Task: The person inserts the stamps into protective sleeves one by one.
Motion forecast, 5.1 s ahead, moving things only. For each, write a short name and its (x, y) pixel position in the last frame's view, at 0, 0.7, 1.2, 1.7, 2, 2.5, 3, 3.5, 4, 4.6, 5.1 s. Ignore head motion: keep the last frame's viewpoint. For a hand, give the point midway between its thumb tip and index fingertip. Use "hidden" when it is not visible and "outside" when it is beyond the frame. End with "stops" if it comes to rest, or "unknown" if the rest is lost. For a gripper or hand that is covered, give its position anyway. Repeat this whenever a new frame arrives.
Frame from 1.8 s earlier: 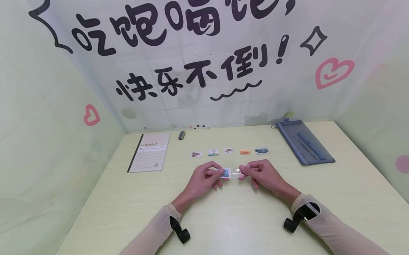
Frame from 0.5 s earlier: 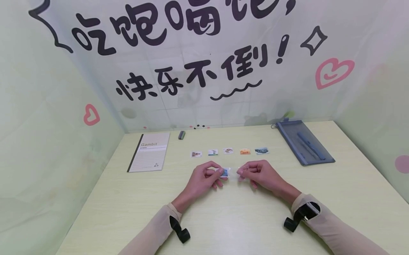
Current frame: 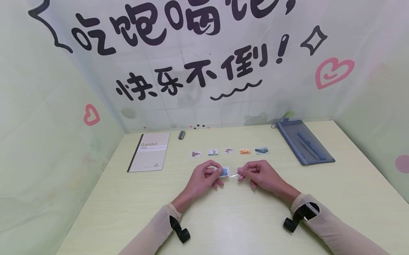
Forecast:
left hand: (224, 171) (222, 169) (224, 172) (226, 173) (226, 174) (226, 173) (227, 175) (227, 175) (227, 174) (228, 176) (229, 178)

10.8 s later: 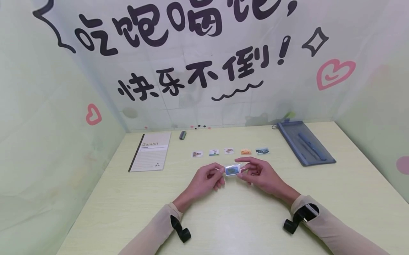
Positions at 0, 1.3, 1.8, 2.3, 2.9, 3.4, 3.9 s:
blue postage stamp: (233, 170) (235, 172) (234, 173) (227, 170) (203, 158) (188, 153) (179, 154)
clear plastic stamp sleeve: (234, 169) (236, 172) (234, 173) (228, 170) (204, 157) (189, 153) (180, 154)
left hand: (227, 174) (229, 177) (230, 181) (225, 174) (200, 160) (185, 154) (176, 153)
right hand: (239, 170) (240, 171) (239, 172) (234, 168) (208, 157) (192, 154) (183, 155)

